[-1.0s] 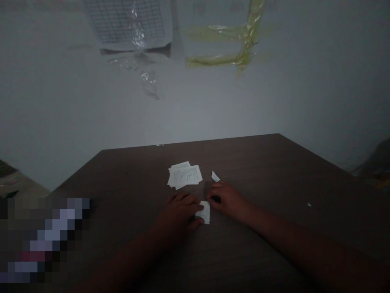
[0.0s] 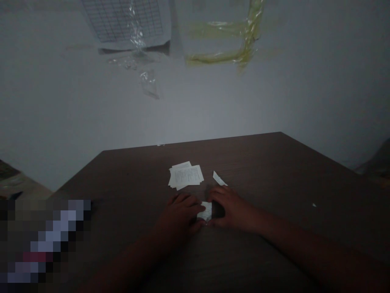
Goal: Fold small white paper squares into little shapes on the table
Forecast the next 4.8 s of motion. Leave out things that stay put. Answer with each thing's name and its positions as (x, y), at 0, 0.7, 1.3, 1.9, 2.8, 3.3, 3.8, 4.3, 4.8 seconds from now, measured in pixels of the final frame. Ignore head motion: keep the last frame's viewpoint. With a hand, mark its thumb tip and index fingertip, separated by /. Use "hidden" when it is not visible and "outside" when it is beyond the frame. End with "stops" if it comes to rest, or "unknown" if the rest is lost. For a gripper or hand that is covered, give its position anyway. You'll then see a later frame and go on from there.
right hand: (207, 225)/(206, 208) (210, 204)/(210, 205) (210, 220)/(208, 206) (209, 226)/(208, 207) (212, 225)/(208, 207) (211, 212)/(210, 206) (211, 198)/(211, 201) (208, 219)/(205, 207) (215, 207)/(212, 204)

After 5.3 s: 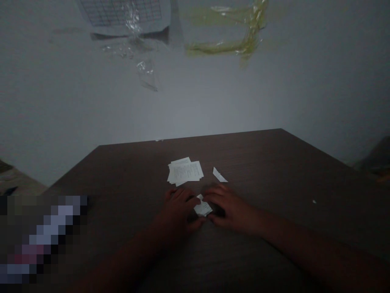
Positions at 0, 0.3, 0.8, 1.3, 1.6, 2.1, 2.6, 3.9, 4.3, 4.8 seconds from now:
left hand: (196, 217)/(201, 208) (190, 210)/(198, 206) (194, 207)/(192, 209) (191, 210)/(206, 205) (190, 215)/(208, 212) (194, 217)/(199, 215) (194, 213)/(203, 216) (194, 220)/(204, 224) (192, 220)/(203, 226) (195, 222)/(206, 221)
right hand: (208, 218)/(198, 208) (207, 216)/(200, 208) (202, 210)/(205, 213) (210, 201)/(202, 195) (212, 209)/(203, 207) (213, 216)/(205, 214) (210, 210)/(206, 217) (206, 206)/(210, 206) (204, 202)/(209, 205) (204, 203)/(210, 203)

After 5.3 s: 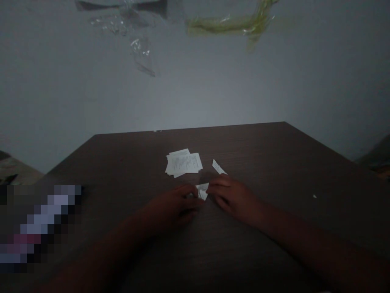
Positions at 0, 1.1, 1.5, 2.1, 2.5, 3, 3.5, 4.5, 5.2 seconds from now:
left hand: (191, 213)/(205, 208) (188, 205)/(193, 211) (187, 204)/(193, 209) (187, 206)/(196, 208) (190, 206)/(196, 209) (189, 206)/(197, 207) (190, 205)/(197, 207) (189, 209)/(202, 207) (185, 209)/(200, 205)
right hand: (210, 193)/(203, 197) (204, 212)/(194, 203) (205, 206)/(192, 202) (207, 209)/(194, 202) (205, 218)/(194, 199) (203, 218)/(196, 196) (203, 218)/(195, 195) (204, 219)/(195, 196) (205, 215)/(193, 196)

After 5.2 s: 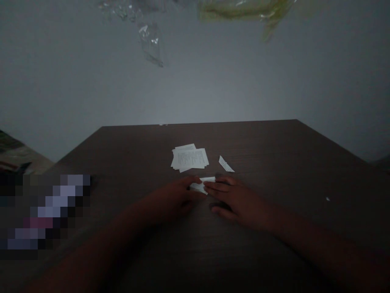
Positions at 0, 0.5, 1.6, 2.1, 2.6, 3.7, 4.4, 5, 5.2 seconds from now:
left hand: (190, 203)/(205, 200) (190, 204)/(200, 204) (191, 205)/(202, 202) (190, 199)/(204, 189) (191, 200)/(206, 191) (194, 198)/(204, 193) (196, 201)/(207, 195) stops
right hand: (209, 211)/(198, 191) (211, 206)/(200, 192) (211, 206)/(199, 195) (211, 205)/(200, 193) (211, 204)/(199, 190) (217, 189)/(209, 186) (211, 192)/(209, 186) (219, 180)/(219, 178) (219, 184)/(218, 180)

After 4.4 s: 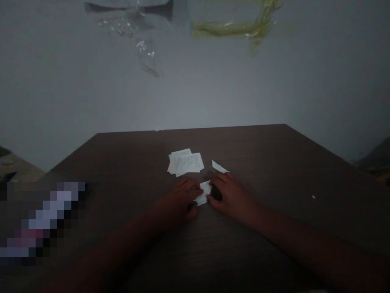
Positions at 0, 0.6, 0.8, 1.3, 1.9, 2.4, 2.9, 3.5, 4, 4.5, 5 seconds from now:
left hand: (193, 205)/(204, 199) (194, 205)/(205, 200) (195, 207)/(205, 200) (195, 206)/(206, 201) (195, 206)/(205, 199) (194, 205)/(204, 200) (194, 206)/(205, 199) (194, 206)/(205, 199) (194, 207)/(205, 199) (184, 209)/(196, 199) (183, 207)/(197, 203)
right hand: (207, 196)/(205, 190) (215, 184)/(215, 182) (215, 187)/(214, 184) (208, 200)/(209, 193) (213, 188)/(216, 184) (211, 193)/(213, 187) (210, 201)/(211, 191) (215, 182)/(217, 181) (214, 185)/(215, 183) (212, 203)/(201, 206) (211, 207)/(199, 210)

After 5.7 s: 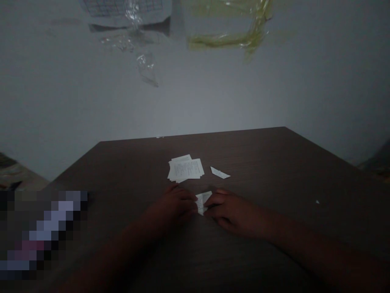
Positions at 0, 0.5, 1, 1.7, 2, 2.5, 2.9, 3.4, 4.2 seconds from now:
left hand: (189, 210)/(195, 215) (193, 206)/(198, 210) (194, 205)/(198, 209) (192, 213)/(198, 212) (190, 210)/(199, 212) (191, 210)/(201, 212) (193, 212)/(202, 211) (190, 231)/(203, 222) (187, 232)/(206, 219)
right hand: (216, 218)/(205, 226) (213, 222)/(205, 229) (213, 224)/(203, 229) (211, 225)/(204, 229) (210, 219)/(199, 220) (211, 215)/(195, 217) (211, 215)/(196, 211) (209, 212)/(195, 209) (217, 221)/(205, 226)

